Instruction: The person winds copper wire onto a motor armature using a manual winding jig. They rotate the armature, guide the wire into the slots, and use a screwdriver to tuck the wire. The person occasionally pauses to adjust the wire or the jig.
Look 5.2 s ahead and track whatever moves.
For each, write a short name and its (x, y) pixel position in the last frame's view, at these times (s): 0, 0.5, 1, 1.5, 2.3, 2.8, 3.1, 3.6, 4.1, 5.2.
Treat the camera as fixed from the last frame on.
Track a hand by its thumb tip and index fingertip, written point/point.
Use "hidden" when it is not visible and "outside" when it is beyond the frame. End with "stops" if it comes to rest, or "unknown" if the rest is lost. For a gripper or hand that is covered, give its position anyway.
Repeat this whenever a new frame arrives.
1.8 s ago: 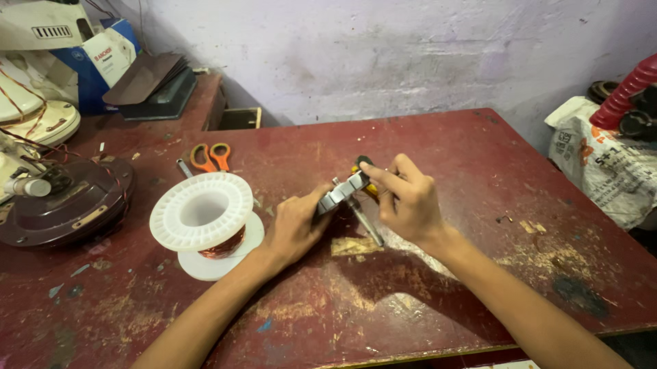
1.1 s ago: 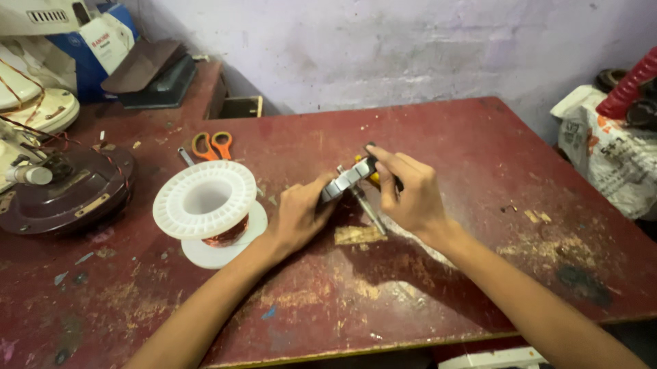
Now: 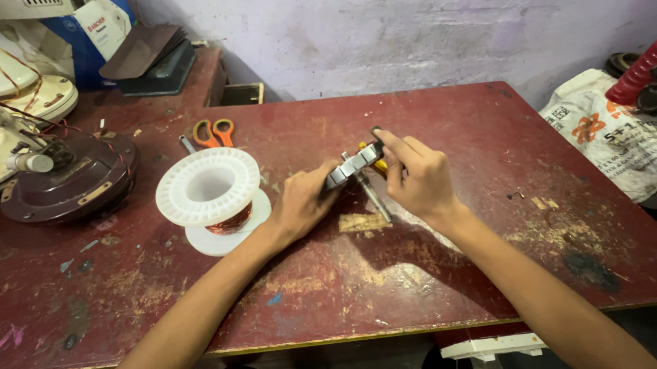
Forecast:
dark folded sandpaper strip: (378, 132) (380, 135) (370, 142) (362, 152) (379, 156) (369, 158) (383, 148) (359, 159) (360, 159) (371, 146)
right hand: (389, 152)/(378, 130) (387, 153)/(379, 132) (382, 163)/(368, 145) (379, 170)/(363, 153) (382, 168)/(375, 156) (375, 170)/(369, 158) (383, 158)/(379, 149) (365, 173)/(358, 159) (363, 173)/(359, 163) (375, 160)/(367, 150)

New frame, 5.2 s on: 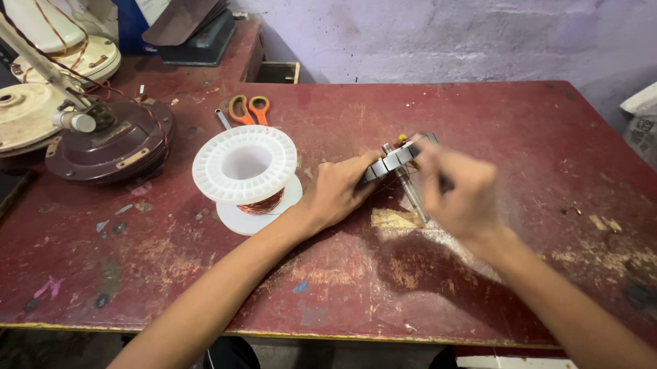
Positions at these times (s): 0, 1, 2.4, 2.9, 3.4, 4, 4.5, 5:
dark folded sandpaper strip: (419, 139) (421, 137) (439, 131) (441, 136) (425, 136) (421, 140) (421, 145) (396, 167)
left hand: (375, 183)/(383, 154) (377, 181)/(380, 155) (381, 188)/(381, 154) (392, 188)/(382, 159) (387, 183)/(387, 157) (385, 184)/(385, 161) stops
right hand: (421, 155)/(413, 143) (425, 157)/(417, 144) (448, 139)/(442, 128) (448, 142)/(442, 129) (436, 157)/(417, 138) (437, 151)/(422, 144) (436, 158)/(420, 149) (425, 172)/(397, 161)

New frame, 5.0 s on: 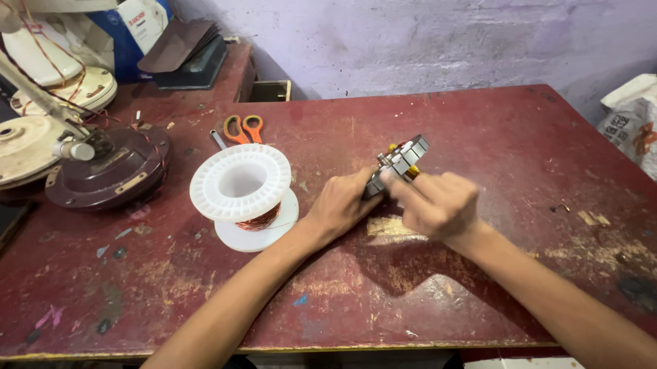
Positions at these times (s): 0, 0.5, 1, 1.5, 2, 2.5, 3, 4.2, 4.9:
dark folded sandpaper strip: (385, 174) (404, 150) (414, 142) (410, 151) (397, 159) (392, 160) (405, 147) (379, 164) (424, 133)
right hand: (412, 177)/(385, 169) (423, 159)/(402, 151) (423, 156)/(412, 144) (423, 162)/(408, 150) (417, 167)/(394, 162) (423, 169)/(392, 162) (421, 154)/(400, 145) (409, 174)/(387, 164) (430, 145)/(424, 132)

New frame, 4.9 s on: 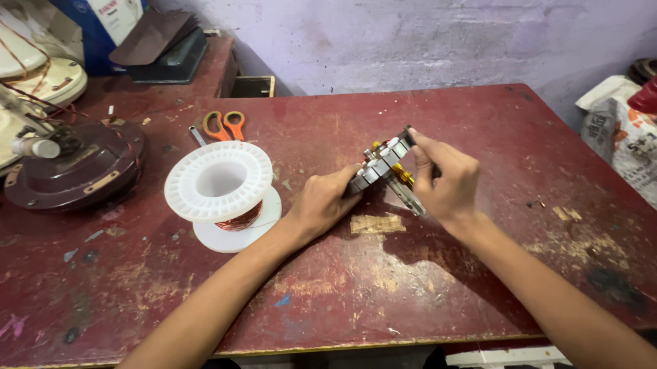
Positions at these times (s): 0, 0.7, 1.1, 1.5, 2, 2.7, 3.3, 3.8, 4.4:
dark folded sandpaper strip: (410, 132) (413, 131) (402, 134) (368, 165) (369, 156) (409, 134) (381, 157) (389, 146) (385, 150)
left hand: (358, 197)/(361, 167) (359, 195)/(361, 166) (360, 195)/(360, 169) (361, 196)/(361, 173) (364, 189)/(356, 171) (368, 190)/(361, 167) (366, 194)/(360, 160) (369, 191)/(366, 165) (372, 188)/(363, 163)
right hand: (415, 144)/(410, 132) (420, 140)/(414, 127) (411, 144)/(401, 137) (394, 176)/(374, 166) (388, 168)/(369, 160) (416, 144)/(410, 131) (402, 166)/(381, 157) (398, 157)/(389, 147) (405, 162)/(383, 148)

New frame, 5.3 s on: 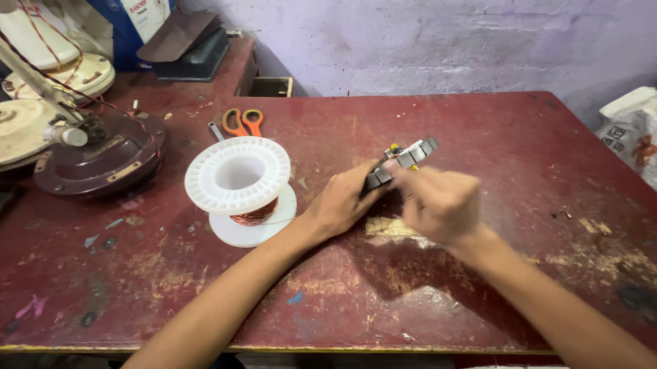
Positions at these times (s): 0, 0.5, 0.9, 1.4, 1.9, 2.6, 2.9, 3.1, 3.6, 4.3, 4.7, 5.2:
dark folded sandpaper strip: (386, 165) (427, 132) (416, 139) (431, 132) (432, 130) (399, 156) (396, 158) (408, 142) (429, 128) (372, 176) (397, 159) (404, 146)
left hand: (385, 189)/(384, 163) (385, 188)/(380, 161) (386, 186)/(378, 163) (387, 186)/(371, 168) (383, 188)/(369, 168) (381, 190)/(373, 165) (379, 189)/(370, 166) (381, 184)/(369, 166) (379, 188)/(371, 164) (381, 190)/(370, 168) (382, 192)/(369, 172) (380, 187)/(370, 163)
right hand: (413, 174)/(391, 164) (437, 144)/(429, 137) (427, 147)/(418, 141) (442, 141)/(436, 131) (439, 140)/(432, 132) (418, 167)/(399, 159) (419, 167)/(396, 153) (439, 156)/(416, 140) (438, 137)/(431, 129) (405, 183)/(380, 173) (425, 169)/(400, 160) (420, 164)/(408, 151)

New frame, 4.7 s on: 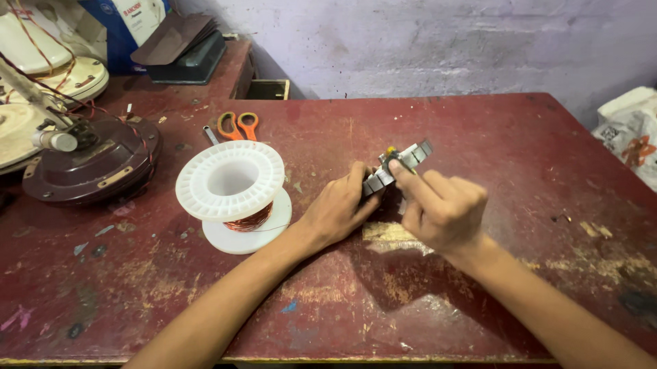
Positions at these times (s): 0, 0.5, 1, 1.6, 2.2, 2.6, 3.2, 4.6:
dark folded sandpaper strip: (391, 164) (398, 151) (399, 150) (404, 158) (399, 144) (406, 154) (397, 149) (416, 148)
left hand: (376, 197)/(363, 176) (374, 192)/(364, 168) (372, 189)/(358, 167) (404, 185)/(395, 123) (405, 170)/(397, 159) (406, 171)/(401, 154) (404, 171)/(398, 157) (405, 174)/(404, 152)
right hand: (419, 175)/(394, 165) (414, 170)/(403, 156) (414, 162)/(397, 155) (418, 174)/(406, 160) (422, 160)/(408, 153) (414, 163)/(401, 152) (413, 162)/(399, 161) (421, 160)/(413, 147)

